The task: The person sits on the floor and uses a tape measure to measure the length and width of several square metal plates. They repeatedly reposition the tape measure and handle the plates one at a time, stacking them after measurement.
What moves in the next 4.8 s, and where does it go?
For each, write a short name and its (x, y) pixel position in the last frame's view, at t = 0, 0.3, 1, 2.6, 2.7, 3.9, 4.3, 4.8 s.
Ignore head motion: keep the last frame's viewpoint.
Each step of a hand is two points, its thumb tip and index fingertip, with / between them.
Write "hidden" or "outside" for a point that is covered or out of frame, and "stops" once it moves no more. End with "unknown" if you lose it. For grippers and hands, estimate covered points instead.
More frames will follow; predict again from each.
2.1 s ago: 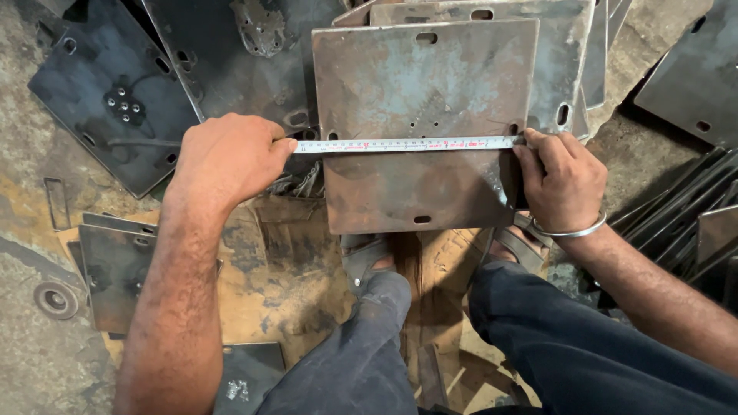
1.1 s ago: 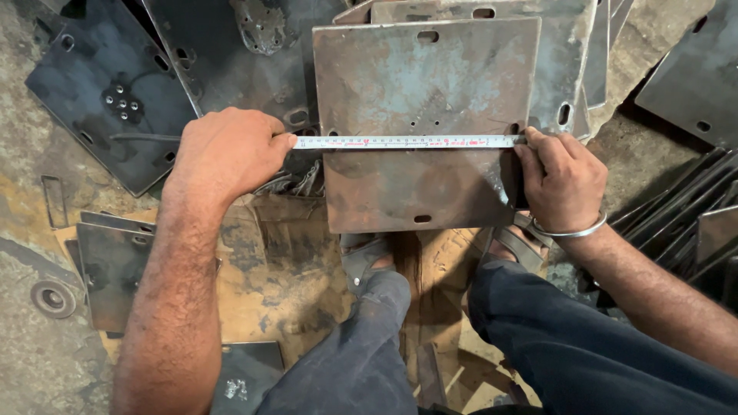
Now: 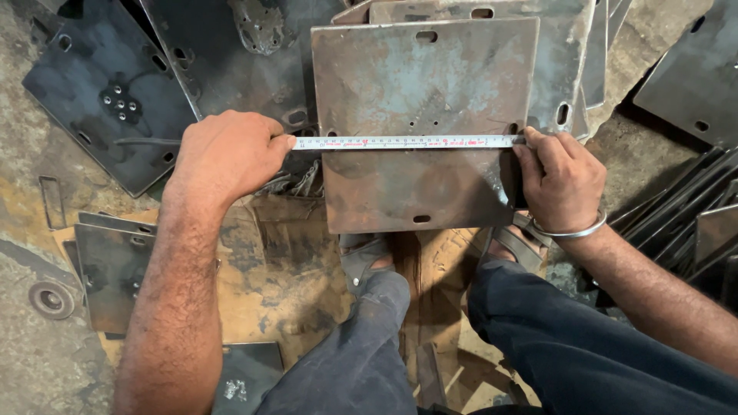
blue and white tape measure: (404, 142) (403, 142) (401, 142) (410, 147) (412, 149) (427, 173) (431, 178) (430, 180)
left hand: (286, 140)/(277, 142) (286, 140)/(276, 143) (285, 140)/(276, 144) (302, 157)/(292, 161) (307, 162)/(297, 166) (431, 245)/(447, 259) (436, 249)/(453, 261) (432, 251)/(450, 263)
right hand: (517, 147)/(526, 134) (517, 147)/(527, 134) (520, 145)/(528, 133) (532, 137)/(533, 140) (533, 139)/(533, 142) (433, 23)/(444, 20) (435, 29)/(441, 21) (436, 32)/(453, 22)

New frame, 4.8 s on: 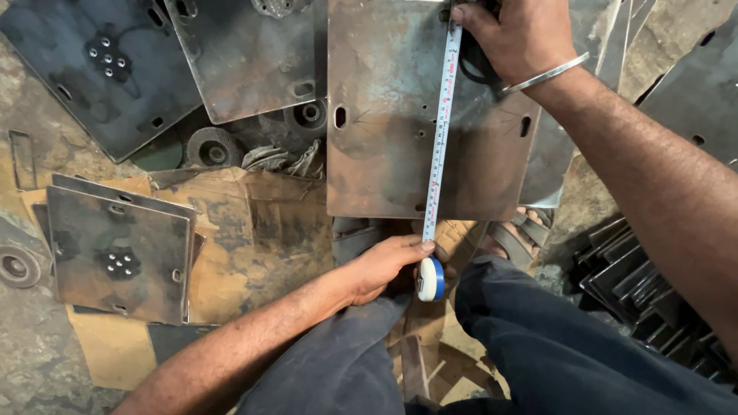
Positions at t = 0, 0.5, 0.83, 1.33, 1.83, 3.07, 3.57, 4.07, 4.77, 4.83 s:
blue and white tape measure: (437, 171) (436, 169) (436, 169) (435, 169) (437, 162) (435, 159) (436, 161) (416, 161) (469, 211) (466, 211)
rusty square metal plate with slots: (432, 115) (432, 115) (432, 115) (432, 115) (432, 115) (435, 117) (432, 136) (420, 150) (534, 192) (534, 192)
left hand: (431, 244)/(446, 257) (429, 243)/(445, 256) (428, 242)/(445, 256) (425, 240)/(441, 259) (424, 214)/(446, 240) (423, 213)/(441, 239) (392, 229)/(396, 263) (351, 198)/(334, 220) (402, 230)/(387, 242) (398, 227)/(383, 241)

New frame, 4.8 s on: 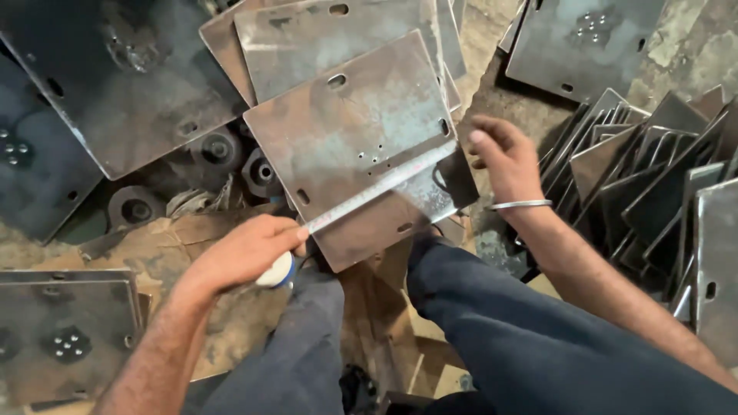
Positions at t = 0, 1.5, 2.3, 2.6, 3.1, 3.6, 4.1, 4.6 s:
blue and white tape measure: (364, 198) (389, 181) (385, 176) (387, 175) (386, 175) (387, 183) (367, 197) (347, 173)
left hand: (302, 230)/(297, 249) (333, 213)/(330, 237) (319, 210)/(307, 233) (321, 210)/(307, 233) (321, 210)/(308, 233) (331, 215)/(326, 232) (343, 174)/(366, 169) (188, 207)/(227, 193)
right hand: (479, 130)/(476, 117) (474, 128)/(470, 121) (469, 127)/(469, 122) (469, 127)/(469, 123) (469, 127)/(469, 123) (481, 122)/(483, 116) (370, 212)/(353, 160) (469, 155)/(467, 145)

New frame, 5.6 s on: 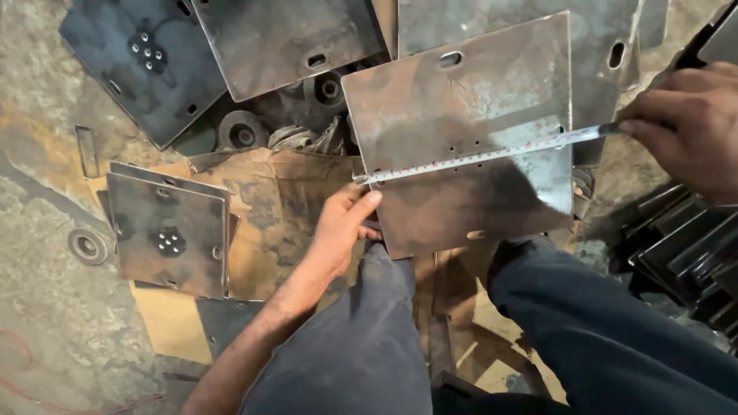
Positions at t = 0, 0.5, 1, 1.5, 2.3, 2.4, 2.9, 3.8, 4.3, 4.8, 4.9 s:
blue and white tape measure: (490, 156) (483, 148) (479, 152) (481, 150) (481, 150) (480, 150) (645, 98) (642, 151) (640, 182) stops
left hand: (374, 196)/(383, 198) (359, 183)/(370, 180) (359, 182)/(370, 178) (358, 181)/(371, 175) (360, 181)/(372, 177) (360, 181)/(372, 177) (356, 181)/(373, 187) (374, 193)/(387, 193) (379, 196)/(393, 200) (388, 204)/(399, 205) (393, 210)/(403, 214)
right hand: (627, 124)/(629, 115) (612, 119)/(623, 110) (606, 127)/(617, 115) (606, 125)/(624, 121) (605, 125)/(624, 120) (605, 125)/(623, 121) (645, 90)/(646, 98) (627, 160)/(642, 157) (477, 229)/(480, 172) (565, 177)/(593, 184) (554, 188)/(571, 195)

